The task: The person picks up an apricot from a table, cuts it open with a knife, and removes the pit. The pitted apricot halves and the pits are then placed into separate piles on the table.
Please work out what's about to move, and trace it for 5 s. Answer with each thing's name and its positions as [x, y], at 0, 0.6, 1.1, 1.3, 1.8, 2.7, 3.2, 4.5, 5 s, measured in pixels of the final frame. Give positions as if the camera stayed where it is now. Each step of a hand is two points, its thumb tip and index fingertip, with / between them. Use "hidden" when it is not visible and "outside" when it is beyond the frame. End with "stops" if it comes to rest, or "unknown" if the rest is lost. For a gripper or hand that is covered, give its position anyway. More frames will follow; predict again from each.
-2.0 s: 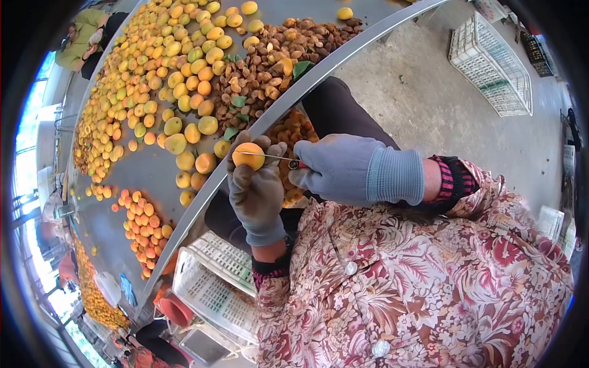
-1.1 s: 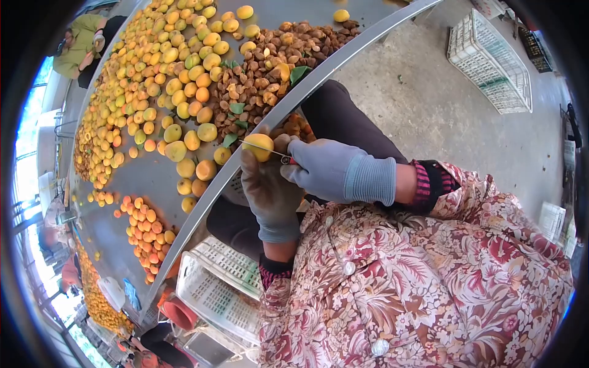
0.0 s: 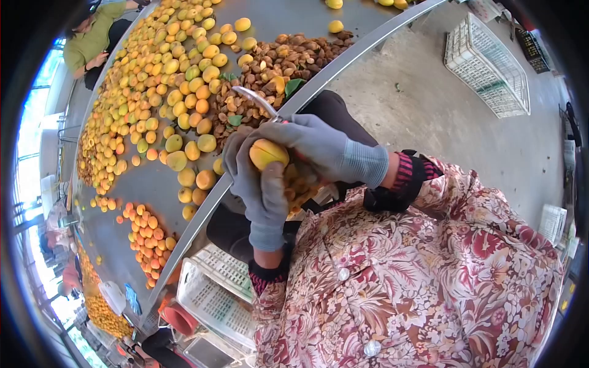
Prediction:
red-handled curved knife: [270, 112] [265, 110] [272, 97] [270, 95] [260, 96] [262, 104] [267, 101] [252, 93] [308, 64]
yellow-orange apricot: [269, 155] [265, 150] [265, 138] [268, 137] [264, 143] [255, 147] [258, 139] hidden [313, 104]
left hand: [268, 161]/[255, 133] [283, 156]/[251, 132] [276, 130]/[254, 131] [281, 131]/[255, 126] [282, 136]/[250, 132] [264, 153]/[239, 136] [279, 131]/[258, 131] [253, 134]/[241, 118] [288, 129]/[281, 115]
right hand: [264, 131]/[262, 141] [256, 121]/[258, 136] [256, 115]/[255, 132] [260, 102]/[257, 123] [251, 116]/[250, 133] [250, 115]/[253, 133] [253, 113]/[259, 125] [238, 94]/[249, 112] [304, 79]/[306, 101]

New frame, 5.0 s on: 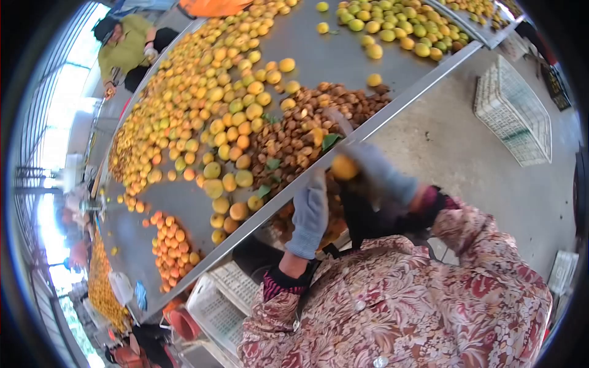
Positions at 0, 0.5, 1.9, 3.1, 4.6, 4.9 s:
red-handled curved knife: [344, 127] [397, 132] [295, 228] [322, 237] [305, 232] [301, 233]
yellow apricot: [231, 224] hidden [256, 229] [261, 230] [269, 217] [268, 216]
left hand: [320, 182]/[315, 168] [237, 220]/[227, 205] [270, 242]/[246, 208] [275, 240]/[247, 213] [262, 227]/[267, 203] [249, 227]/[277, 208]
right hand: [339, 144]/[339, 162] [392, 118]/[378, 115] [295, 243]/[293, 239] [333, 251]/[344, 236] [310, 246]/[328, 240] [306, 246]/[323, 234]

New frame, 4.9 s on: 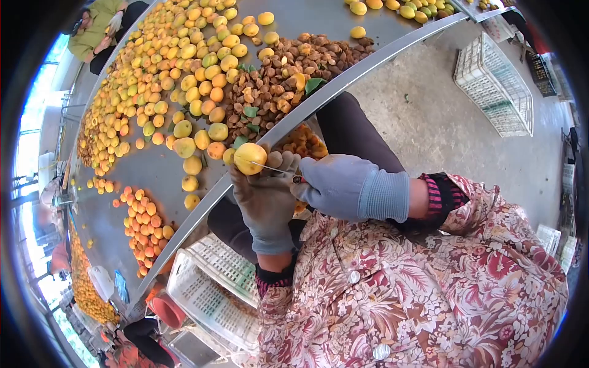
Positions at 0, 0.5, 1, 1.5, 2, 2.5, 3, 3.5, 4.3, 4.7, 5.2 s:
red-handled curved knife: [291, 175] [297, 163] [299, 162] [299, 159] [303, 154] [305, 151] [306, 148] [300, 113] [285, 104] [281, 102] [280, 95]
yellow apricot: [250, 158] [258, 151] [267, 147] [269, 147] [280, 143] [290, 145] [287, 141] [295, 155] hidden hidden hidden
left hand: [228, 173]/[261, 148] [244, 162]/[268, 141] [249, 154]/[273, 134] [249, 148]/[276, 132] [263, 149]/[286, 130] [269, 132]/[298, 127] [263, 133]/[299, 133] [321, 161]/[279, 142] [282, 131]/[276, 124] [266, 127]/[267, 114] [266, 123]/[261, 118]
right hand: [298, 188]/[316, 176] [305, 178]/[316, 165] [304, 178]/[318, 166] [305, 173]/[322, 164] [309, 166]/[326, 160] [309, 161]/[322, 160] [308, 159]/[322, 156] [289, 132]/[286, 144] [269, 107]/[285, 129] [267, 111]/[277, 126] [265, 102]/[270, 116]

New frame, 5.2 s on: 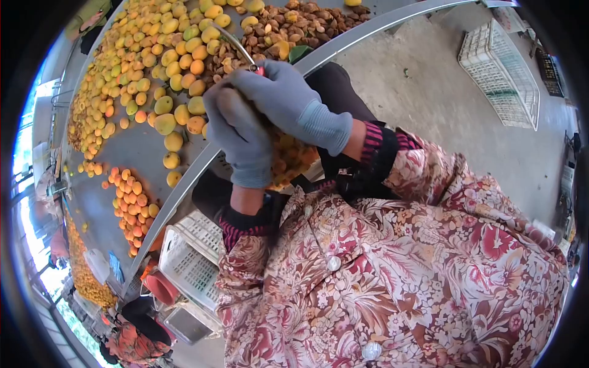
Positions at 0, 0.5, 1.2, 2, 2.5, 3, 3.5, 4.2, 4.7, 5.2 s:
red-handled curved knife: [252, 64] [238, 75] [258, 90] [325, 14] outside [333, 22] outside [312, 36] [304, 32] [301, 36]
yellow apricot: hidden [220, 85] [207, 140] [242, 129] [279, 120] [276, 108] [274, 121] [280, 129] [289, 133] [295, 135]
left hand: [232, 97]/[230, 91] [197, 85]/[226, 71] [184, 147]/[203, 117] [230, 152]/[227, 96] [269, 140]/[269, 90] [272, 112]/[267, 84] [248, 132]/[272, 92] [266, 110]/[276, 99] [283, 114]/[293, 106] [307, 131]/[298, 112]
right hand: [233, 74]/[242, 88] [233, 79]/[239, 89] [248, 103]/[251, 115] [316, 19]/[252, 27] outside [294, 7]/[270, 2] outside [270, 48]/[242, 42] [275, 52]/[263, 49] [279, 62]/[265, 61]

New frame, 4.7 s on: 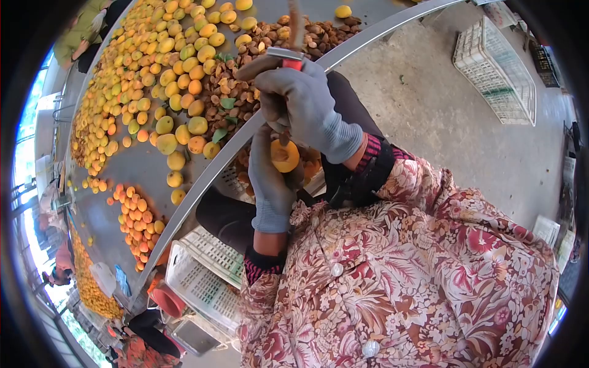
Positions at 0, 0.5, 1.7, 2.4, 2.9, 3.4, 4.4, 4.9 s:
red-handled curved knife: [292, 57] [290, 59] [290, 73] [318, 64] [327, 47] [314, 68] [297, 38] [303, 41]
yellow apricot: [284, 155] [291, 155] [284, 151] [280, 142] [272, 140] [276, 139] [259, 118] [261, 120]
left hand: [278, 136]/[288, 128] [302, 151]/[294, 133] [298, 137]/[299, 123] [265, 115]/[279, 114] [253, 124]/[270, 119] [268, 124]/[274, 120] [272, 106]/[246, 98] [229, 114]/[249, 104]
right hand: [266, 79]/[253, 76] [270, 86]/[258, 86] [255, 95]/[244, 88] [295, 71]/[278, 66] [286, 64]/[268, 59] [272, 84]/[263, 72] [253, 43]/[244, 33] [264, 46]/[255, 33]

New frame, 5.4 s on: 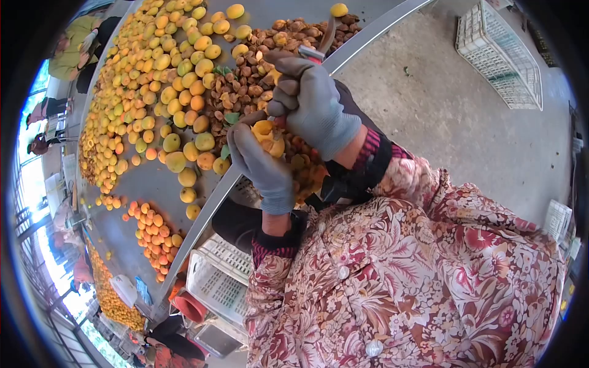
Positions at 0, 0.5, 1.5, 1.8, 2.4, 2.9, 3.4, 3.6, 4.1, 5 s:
red-handled curved knife: [315, 55] [308, 68] [274, 57] [297, 44] [299, 50] [240, 114] [241, 121] [251, 121] [264, 108] [242, 113]
yellow apricot: [269, 138] [262, 137] [272, 137] [264, 124] [249, 112] [234, 142] [240, 158] [233, 155] [262, 139] [257, 146]
left hand: [249, 128]/[260, 115] [272, 130]/[252, 119] [255, 121]/[263, 119] [235, 121]/[251, 111] [218, 108]/[238, 92] [212, 124]/[237, 116] [207, 148]/[235, 134] [237, 148]/[249, 138] [251, 137]/[264, 126] [255, 148]/[256, 142]
right hand: [283, 63]/[269, 58] [280, 73]/[267, 66] [237, 82]/[217, 82] [265, 53]/[243, 49] [266, 45]/[254, 39] [237, 144]/[220, 136] [243, 153]/[229, 149] [239, 146]/[228, 142] [253, 128]/[253, 121] [246, 131]/[252, 122]

